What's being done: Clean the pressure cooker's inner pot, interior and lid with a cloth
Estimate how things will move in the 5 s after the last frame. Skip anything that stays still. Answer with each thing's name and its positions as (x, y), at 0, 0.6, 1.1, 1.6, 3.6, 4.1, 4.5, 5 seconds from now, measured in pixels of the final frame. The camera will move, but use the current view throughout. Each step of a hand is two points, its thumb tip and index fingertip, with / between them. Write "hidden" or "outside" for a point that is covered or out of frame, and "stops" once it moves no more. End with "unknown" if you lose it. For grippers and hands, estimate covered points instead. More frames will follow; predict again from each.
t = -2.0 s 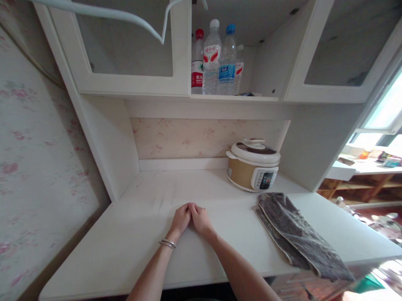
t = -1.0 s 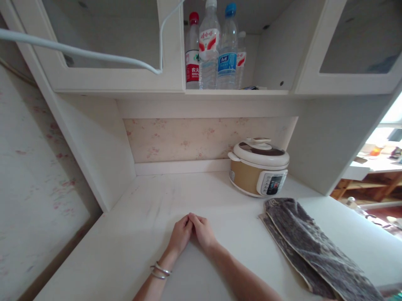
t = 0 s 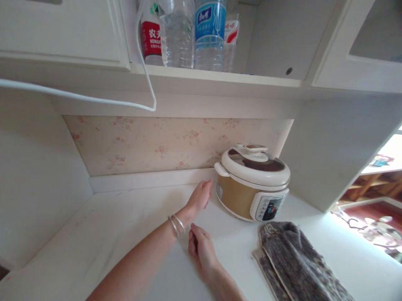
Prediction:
gold and white pressure cooker body: (251, 196) (248, 198) (184, 208) (101, 216) (94, 217) stops
pressure cooker lid: (256, 163) (250, 165) (183, 168) (89, 175) stops
gray patterned cloth: (295, 265) (295, 265) (295, 265) (295, 265) (212, 265) outside outside outside
left hand: (211, 181)/(212, 189) (217, 171)/(220, 179) (143, 174)/(141, 184) (16, 211)/(16, 220) outside unknown
right hand: (192, 225)/(191, 240) (183, 239)/(185, 262) (178, 255)/(183, 276) (177, 250)/(180, 271) outside/(189, 250) outside (109, 265)/(114, 289) (162, 271)/(174, 293)

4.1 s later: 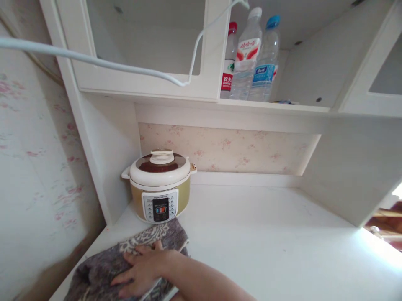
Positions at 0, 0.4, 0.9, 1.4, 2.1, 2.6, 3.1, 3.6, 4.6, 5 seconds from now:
gray patterned cloth: (126, 263) (129, 276) stops
right hand: outside/(111, 285) (187, 224)/(191, 240) (220, 237)/(228, 255) (217, 238)/(224, 259) (214, 243)/(219, 263) (213, 244)/(219, 264) (213, 245)/(219, 265) (213, 246)/(218, 266) stops

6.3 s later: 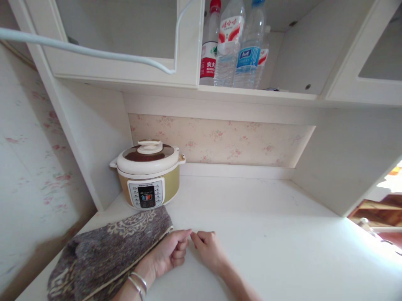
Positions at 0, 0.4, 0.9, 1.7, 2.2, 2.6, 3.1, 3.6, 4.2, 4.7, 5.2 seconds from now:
gold and white pressure cooker body: (150, 185) (150, 185) (150, 185) (150, 185) (150, 185) (150, 185) (150, 185) (150, 185) (149, 186) (158, 186) (181, 187)
pressure cooker lid: (149, 155) (149, 155) (149, 155) (149, 155) (149, 155) (149, 155) (149, 155) (149, 155) (148, 156) (155, 155) (180, 156)
left hand: (191, 230)/(180, 243) (191, 230)/(179, 243) (190, 230)/(179, 243) (190, 230)/(179, 243) (190, 230)/(179, 244) (189, 229)/(177, 243) (186, 224)/(176, 239) (186, 222)/(176, 239) (186, 219)/(177, 236) (182, 223)/(175, 241) (183, 223)/(176, 239)
right hand: (193, 232)/(198, 250) (193, 233)/(198, 250) (194, 233)/(198, 251) (193, 234)/(197, 251) (193, 234)/(197, 252) (193, 232)/(197, 251) (194, 228)/(198, 248) (189, 178)/(189, 178) (179, 155)/(179, 157) (184, 157)/(184, 160) (208, 163)/(207, 163)

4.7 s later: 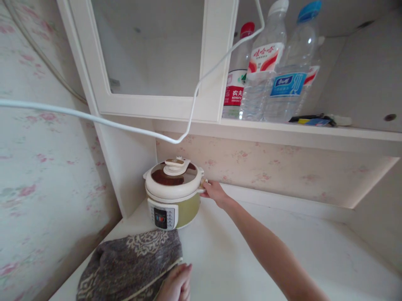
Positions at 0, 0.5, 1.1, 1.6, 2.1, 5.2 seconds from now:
gold and white pressure cooker body: (174, 205) (195, 211) (229, 226) (228, 219) stops
pressure cooker lid: (173, 176) (197, 181) (234, 193) (232, 192) (230, 192) (317, 262)
left hand: (191, 265)/(183, 279) (192, 264)/(184, 277) (194, 265)/(186, 279) (198, 270)/(187, 284) (195, 269)/(187, 284) (215, 178)/(220, 171)
right hand: (201, 182)/(201, 184) (226, 194)/(226, 191) (269, 196)/(268, 194) (233, 178)/(232, 168) (221, 177)/(223, 173) (307, 283)/(311, 281)

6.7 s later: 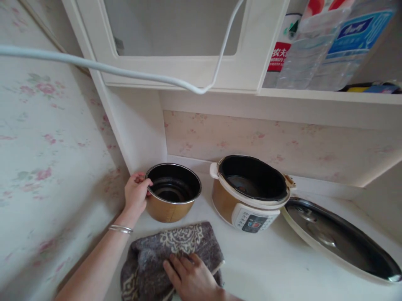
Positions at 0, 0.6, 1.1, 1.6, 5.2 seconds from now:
gold inner pot with black lining: (172, 191) (168, 196) (167, 207) (166, 199) (170, 200)
gray patterned cloth: (170, 259) (202, 240) (161, 188) hidden hidden
left hand: (152, 182)/(145, 174) (148, 198)/(143, 187) (146, 199)/(145, 192) (146, 199)/(142, 190) (148, 198)/(147, 189)
right hand: (171, 280)/(165, 261) (219, 232)/(205, 213) (170, 189)/(157, 187) unknown

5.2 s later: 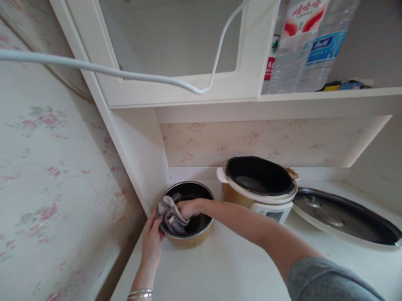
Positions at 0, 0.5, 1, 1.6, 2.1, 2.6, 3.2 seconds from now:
gray patterned cloth: hidden (179, 201) (184, 224) (235, 191) (241, 232) (222, 231) (221, 229)
left hand: (163, 216)/(159, 207) (163, 217)/(158, 208) (163, 217)/(158, 209) (164, 216)/(159, 209) (164, 224)/(165, 216) (181, 228)/(180, 223) (178, 223)/(175, 212)

